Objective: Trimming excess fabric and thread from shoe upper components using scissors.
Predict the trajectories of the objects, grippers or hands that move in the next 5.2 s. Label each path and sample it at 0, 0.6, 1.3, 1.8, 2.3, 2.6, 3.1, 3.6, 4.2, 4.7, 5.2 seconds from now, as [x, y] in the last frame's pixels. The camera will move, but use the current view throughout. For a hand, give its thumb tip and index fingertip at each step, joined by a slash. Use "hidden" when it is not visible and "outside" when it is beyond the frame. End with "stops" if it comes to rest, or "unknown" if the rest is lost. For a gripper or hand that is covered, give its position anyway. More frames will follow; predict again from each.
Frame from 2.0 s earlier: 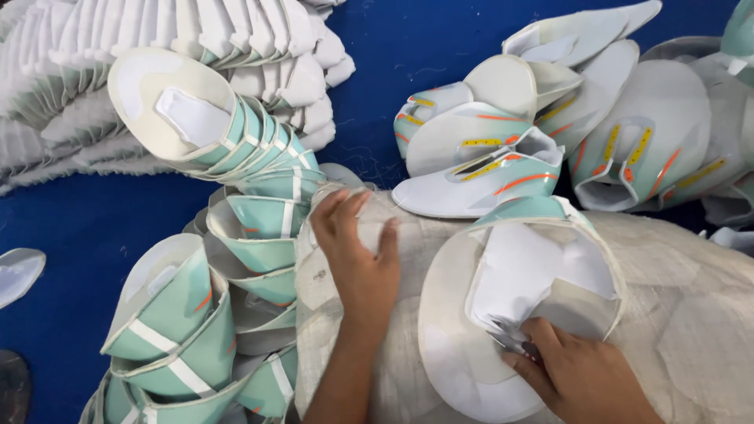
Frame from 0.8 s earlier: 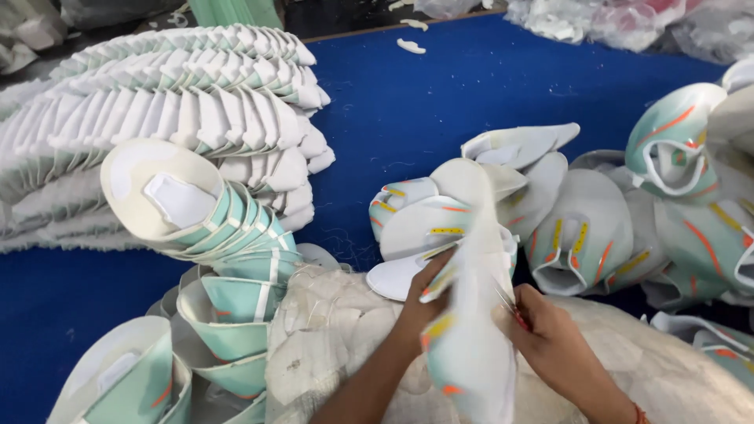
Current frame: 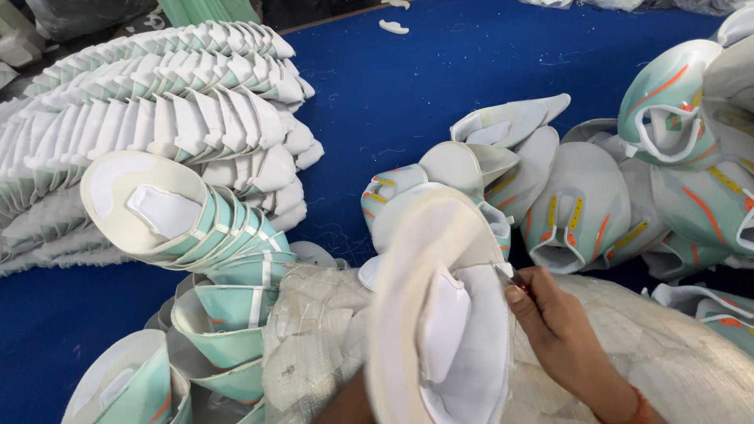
red-handled thread snips: [514, 280] [498, 306] [491, 321] [524, 317] [631, 274] [606, 273] [582, 275] [560, 276] [595, 292] [563, 293] [535, 293]
mint and white shoe upper: [442, 312] [410, 303] [385, 348] [435, 319] [562, 202] [507, 260] [405, 252] hidden hidden hidden hidden
mint and white shoe upper: [124, 383] [124, 383] [124, 383] [124, 383] [124, 383] [124, 383] [124, 383] [99, 399] [433, 202] [479, 343] [460, 300]
left hand: [418, 369]/[414, 328] [384, 413]/[376, 377] [463, 280]/[446, 245] [378, 247]/[373, 229] [427, 253]/[423, 234] [429, 259]/[424, 226] [371, 286]/[357, 248] [170, 361]/[169, 343] [429, 239]/[406, 185] [477, 389]/[479, 313] [414, 334]/[420, 300]
right hand: [507, 290]/[513, 293] [482, 314]/[489, 316] [487, 336]/[489, 313] [514, 326]/[516, 310] [597, 259]/[599, 269] [582, 271]/[588, 279] [427, 219]/[421, 226] [546, 257]/[531, 264] [583, 274]/[562, 276] [639, 251]/[615, 271] [505, 286]/[513, 266]

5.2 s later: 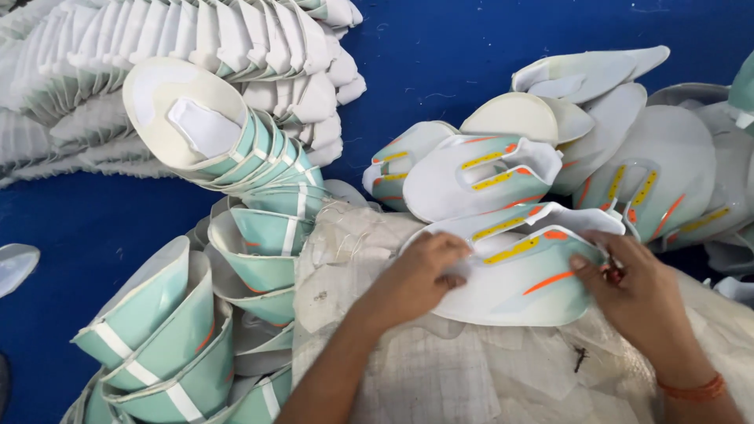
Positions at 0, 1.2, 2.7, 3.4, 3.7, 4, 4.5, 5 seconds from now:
red-handled thread snips: [614, 271] [558, 322] [540, 314] [646, 289] [753, 290] [738, 235] [633, 266] [641, 269]
mint and white shoe upper: [512, 265] [557, 290] [559, 291] [544, 291] [568, 284] [589, 250] [533, 205] [515, 239]
left hand: [461, 292]/[473, 258] [509, 294]/[509, 289] [507, 299]/[504, 278] [526, 307]/[557, 270] [588, 317]/[583, 240] [547, 303]/[560, 259] [524, 318]/[505, 213] [585, 356]/[581, 282]
right hand: [578, 257]/[590, 237] [549, 336]/[568, 314] [539, 329]/[560, 321] [655, 304]/[627, 300] [745, 301]/[711, 293] [735, 255]/[702, 261] [577, 280]/[591, 255] [606, 266]/[599, 255]

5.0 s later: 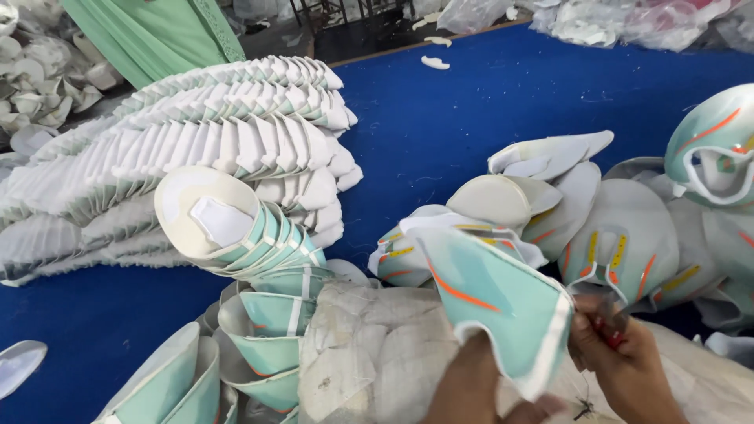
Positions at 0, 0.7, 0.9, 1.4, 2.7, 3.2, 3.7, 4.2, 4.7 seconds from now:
red-handled thread snips: [608, 323] [683, 289] [562, 325] [532, 345] [537, 320] [595, 303] [600, 312] [608, 307] outside
mint and white shoe upper: [495, 300] [520, 320] [507, 324] [523, 321] [517, 311] [507, 314] [503, 313] [526, 344] [501, 376]
left hand: [552, 406]/[539, 336] [505, 325]/[504, 316] [502, 320]/[496, 321] [491, 324]/[488, 312] [487, 307]/[478, 309] [514, 297]/[509, 294] [509, 295]/[512, 303] [560, 346]/[563, 338] [576, 407]/[569, 385]
right hand: [578, 322]/[570, 312] [634, 288]/[651, 268] [569, 328]/[587, 314] [516, 359]/[549, 340] [534, 333]/[553, 326] [570, 310]/[606, 311] [568, 330]/[595, 309] [620, 321]/[622, 333] outside/[623, 418]

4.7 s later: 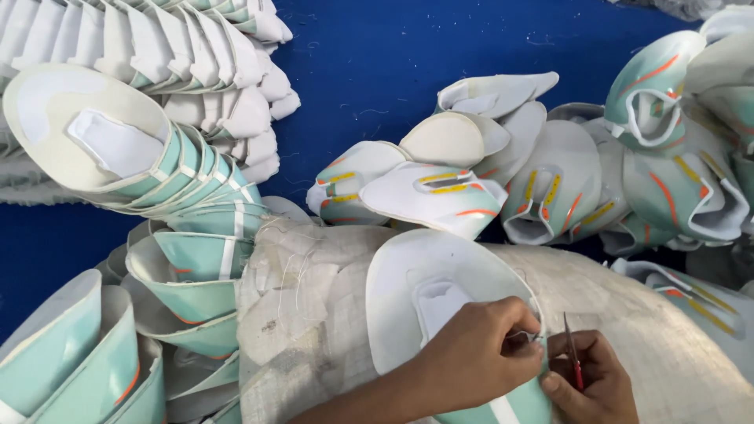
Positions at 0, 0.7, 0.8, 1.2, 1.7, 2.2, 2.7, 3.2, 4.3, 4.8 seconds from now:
red-handled thread snips: [574, 357] [543, 380] [543, 381] [546, 374] [551, 340] [565, 382] [681, 364] [627, 373] hidden hidden
mint and white shoe upper: [454, 324] [452, 317] [453, 319] [461, 317] [465, 332] [476, 334] [529, 312] [533, 293] [525, 300] [509, 291]
left hand: [538, 354]/[527, 332] [493, 349]/[501, 333] [499, 351]/[505, 336] [513, 365]/[520, 354] [451, 298]/[453, 308] [464, 362]/[472, 357] [587, 370]/[571, 368] [565, 319]/[560, 332] [477, 258]/[479, 226] [455, 283]/[456, 258]
right hand: [545, 375]/[553, 349] [526, 395]/[547, 365] [528, 394]/[546, 366] [546, 386]/[547, 362] [528, 368]/[534, 342] [534, 378]/[553, 366] [641, 349]/[670, 353] [604, 385]/[639, 362] [609, 319]/[632, 294] unknown

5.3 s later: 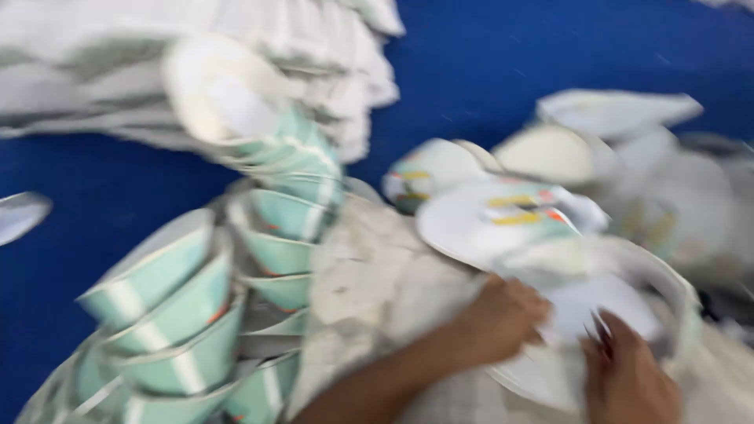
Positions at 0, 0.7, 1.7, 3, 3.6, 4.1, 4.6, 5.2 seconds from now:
red-handled thread snips: [603, 334] [596, 360] [594, 363] [616, 334] [594, 316] [696, 382] outside outside
mint and white shoe upper: [589, 318] [607, 330] [603, 327] [649, 381] [633, 376] [623, 355] [630, 379] [626, 383]
left hand: [542, 346]/[537, 326] [564, 320]/[555, 324] [516, 241]/[523, 217] [570, 276]/[563, 296] [540, 288]/[556, 284] [576, 291]/[573, 246] [584, 297]/[599, 273] [617, 362]/[605, 337]
right hand: [597, 344]/[614, 316] [580, 364]/[617, 359] [570, 366]/[610, 354] [601, 343]/[630, 333] [589, 325]/[598, 322] [663, 352]/[711, 349] [744, 337]/[742, 336] [706, 343]/[732, 332]

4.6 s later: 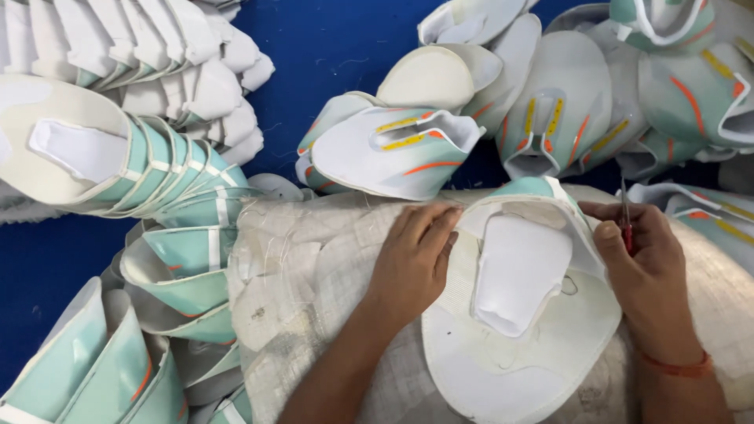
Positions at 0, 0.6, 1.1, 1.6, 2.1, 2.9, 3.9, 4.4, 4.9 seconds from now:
red-handled thread snips: [627, 224] [624, 232] [618, 238] [611, 239] stops
mint and white shoe upper: [521, 300] [520, 304] [516, 315] [513, 316] [510, 309] [513, 312] [520, 307] stops
left hand: [457, 240]/[462, 211] [502, 291]/[492, 267] [507, 351]/[534, 309] [564, 299]/[561, 293] [489, 260]/[494, 241] [518, 293]/[532, 291] [467, 255]/[466, 228] [496, 296]/[490, 277] [462, 279]/[464, 263]
right hand: [605, 218]/[606, 215] [576, 237]/[596, 216] [572, 239]/[593, 227] stops

